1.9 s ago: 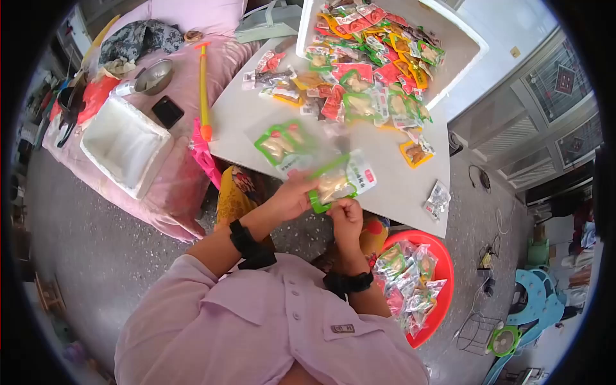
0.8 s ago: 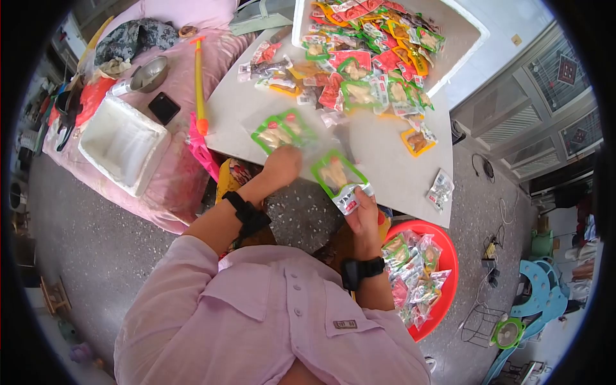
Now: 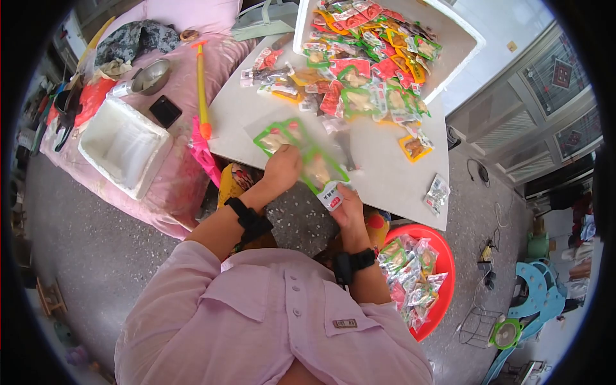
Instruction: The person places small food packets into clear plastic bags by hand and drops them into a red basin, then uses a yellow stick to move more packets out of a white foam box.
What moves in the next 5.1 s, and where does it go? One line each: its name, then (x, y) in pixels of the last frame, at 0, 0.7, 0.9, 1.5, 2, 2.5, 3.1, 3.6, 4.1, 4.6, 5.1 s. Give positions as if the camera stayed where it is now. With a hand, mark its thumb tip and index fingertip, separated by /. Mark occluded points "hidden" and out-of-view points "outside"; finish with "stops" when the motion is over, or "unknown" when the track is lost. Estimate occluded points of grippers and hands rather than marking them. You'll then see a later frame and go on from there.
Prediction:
green-edged food packet: (325, 176) (318, 181) (318, 180) (304, 157) (296, 144) hidden hidden hidden hidden hidden hidden
clear plastic bag of green packets: (284, 141) (284, 143) (284, 143) (286, 147) (292, 148) (317, 158) (320, 224) (416, 258) (418, 283) (413, 284) hidden
left hand: (298, 158)/(295, 157) (295, 152)/(292, 153) (298, 159)/(297, 157) (301, 179)/(301, 175) (298, 195)/(305, 179) (285, 154)/(289, 147) (300, 209)/(307, 209) (301, 212)/(303, 214) (277, 212)/(277, 213) (275, 207)/(274, 208) (243, 179)/(243, 178)
right hand: (339, 184)/(336, 174) (332, 188)/(331, 178) (334, 186)/(333, 176) (317, 177)/(315, 176) (326, 172)/(326, 169) (340, 171)/(351, 156) (331, 232)/(333, 223) (417, 264)/(417, 260) (427, 285)/(428, 287) (407, 298)/(407, 297) (380, 232)/(383, 228)

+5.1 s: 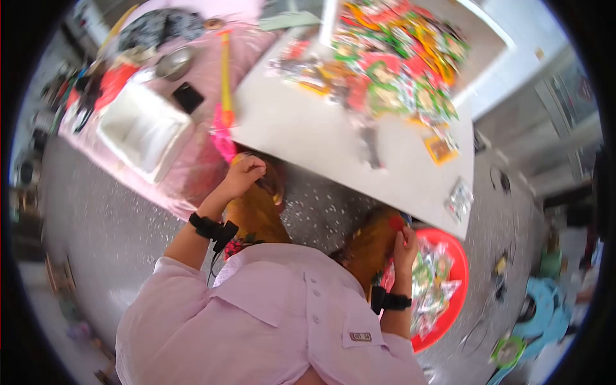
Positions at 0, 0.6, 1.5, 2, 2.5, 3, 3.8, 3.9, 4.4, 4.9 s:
clear plastic bag: hidden hidden (212, 102) (314, 127) (316, 133) (321, 139) (327, 132) (326, 131) (329, 136) (326, 138)
clear packet of dark meat: (368, 141) (368, 141) (368, 141) (368, 141) (368, 141) (368, 141) (368, 141) (367, 137) (385, 153) (364, 187)
left hand: (263, 169)/(264, 168) (159, 145)/(156, 143) (237, 119)/(236, 119) (312, 147)/(311, 146) (326, 153)/(331, 145) (328, 158)/(336, 148) (326, 154)/(326, 149) (328, 156)/(326, 152) (343, 161)/(334, 154) (344, 159)/(338, 154)
right hand: (400, 234)/(403, 231) (390, 226)/(391, 224) (384, 209)/(389, 203) (360, 167)/(375, 152) (338, 163)/(345, 152) (336, 156)/(337, 152) (367, 150)/(383, 144) (366, 159)/(386, 149) (380, 174)/(395, 164) (374, 210)/(381, 194)

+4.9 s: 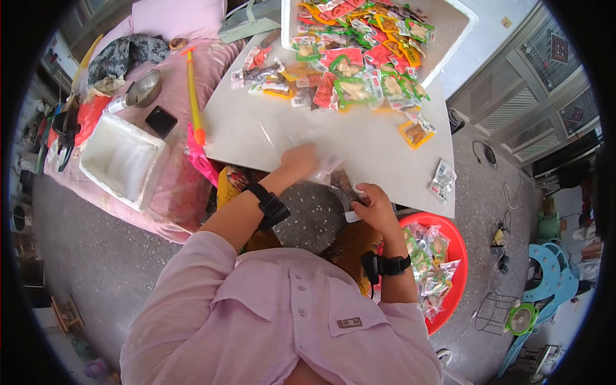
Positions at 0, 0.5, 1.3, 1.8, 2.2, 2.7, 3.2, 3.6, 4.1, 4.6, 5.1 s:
clear plastic bag: (292, 142) (293, 145) (280, 148) (271, 141) (282, 139) (282, 139) (282, 139) (275, 142) (277, 145) (274, 150) (270, 150)
clear packet of dark meat: (340, 184) (327, 167) (296, 149) (274, 139) (279, 135) (279, 135) (279, 135) (279, 135) (279, 135) (279, 135) hidden
clear packet of dark meat: hidden (303, 95) (303, 95) (303, 95) (303, 91) (308, 95) (346, 148) (358, 168) (335, 179) (283, 155) (272, 147)
left hand: (317, 158)/(311, 155) (314, 162)/(313, 159) (312, 162)/(311, 158) (308, 156)/(309, 150) (304, 118)/(303, 110) (318, 118)/(321, 115) (344, 178)/(350, 167) (307, 174)/(301, 168) (306, 167)/(303, 166) (305, 171)/(304, 169) (301, 179)/(298, 177)
right hand: (353, 204)/(358, 187) (344, 185)/(346, 171) (329, 168)/(333, 158) (316, 153)/(316, 147) (342, 157)/(343, 151) (343, 155)/(346, 150) (365, 161)/(366, 155) (379, 185)/(378, 178) (362, 187)/(359, 181) (314, 165)/(310, 162) (306, 165)/(305, 165)

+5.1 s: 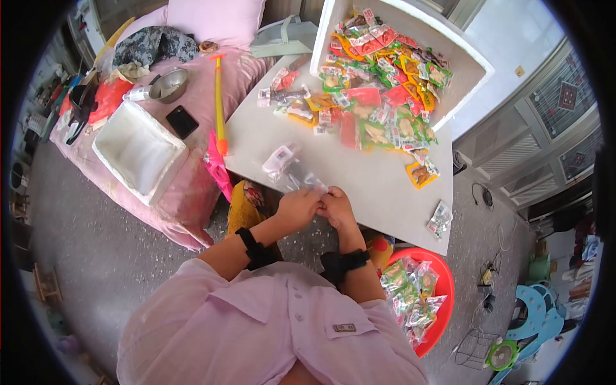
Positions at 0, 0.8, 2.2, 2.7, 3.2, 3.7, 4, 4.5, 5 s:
clear packet of brown meat with red label: hidden hidden (372, 194) (341, 222) (333, 217) (331, 215) (331, 214) (308, 177) (310, 181)
yellow-edged food packet: (298, 116) (309, 114) (306, 128) stops
left hand: (315, 205)/(313, 203) (302, 116)/(303, 109) (311, 207)/(314, 185) (302, 200)/(308, 191) (303, 200)/(306, 191) (303, 195)/(305, 192) (303, 194)/(303, 192) (307, 198)/(307, 194) (307, 197)/(308, 188)
right hand: (321, 192)/(319, 192) (346, 194)/(348, 188) (380, 214)/(380, 207) (365, 238)/(362, 229) (358, 227)/(351, 220) (352, 245)/(349, 236) (346, 242)/(343, 232) (316, 207)/(315, 197) (326, 213)/(341, 202)

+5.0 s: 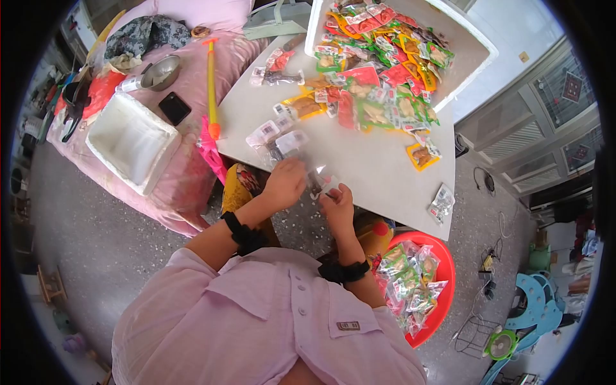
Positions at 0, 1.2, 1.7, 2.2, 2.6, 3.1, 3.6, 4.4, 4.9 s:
clear plastic bag: (286, 149) (280, 147) (287, 152) (320, 168) (323, 201) (322, 217) (315, 226) (420, 293) (404, 320)
clear packet of brown meat with red label: (305, 163) (279, 142) hidden hidden hidden hidden hidden hidden hidden
left hand: (302, 179)/(303, 170) (298, 184)/(302, 174) (285, 194)/(291, 185) (298, 151)/(300, 146) (305, 174)/(306, 174) (298, 193)/(300, 194) (303, 210)/(306, 209) (283, 216)/(282, 216) (284, 217)/(283, 216)
right hand: (323, 196)/(338, 184) (316, 171)/(316, 165) (328, 165)/(327, 160) (365, 154)/(363, 149) (354, 222)/(355, 204) (349, 246)/(355, 218) (324, 239)/(326, 236) (426, 297)/(424, 299) (418, 323)/(419, 325)

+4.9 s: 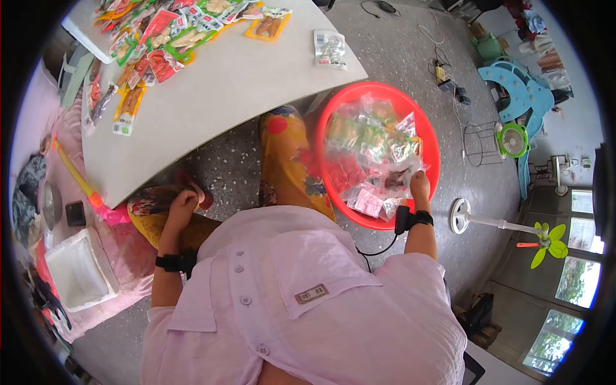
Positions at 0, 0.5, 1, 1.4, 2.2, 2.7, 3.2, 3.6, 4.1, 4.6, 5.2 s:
clear plastic bag: hidden hidden hidden hidden (77, 210) (139, 166) (140, 154) (140, 157) (140, 166) hidden hidden
left hand: (195, 199)/(196, 197) (190, 198)/(190, 197) (83, 248)/(80, 246) (92, 271)/(92, 269) (94, 204)/(94, 202) (161, 150)/(161, 151) (170, 152)/(166, 150) (165, 152)/(167, 151) (158, 154)/(155, 154) (102, 146)/(101, 145) (137, 120)/(134, 99)
right hand: (414, 174)/(416, 175) (335, 143)/(335, 140) (272, 135)/(269, 130) (269, 137)/(266, 132) (237, 134)/(237, 129) (168, 146)/(167, 147) (169, 139)/(167, 138) (166, 142)/(166, 141) (175, 135)/(175, 134) (184, 128)/(182, 121) (185, 132)/(180, 127)

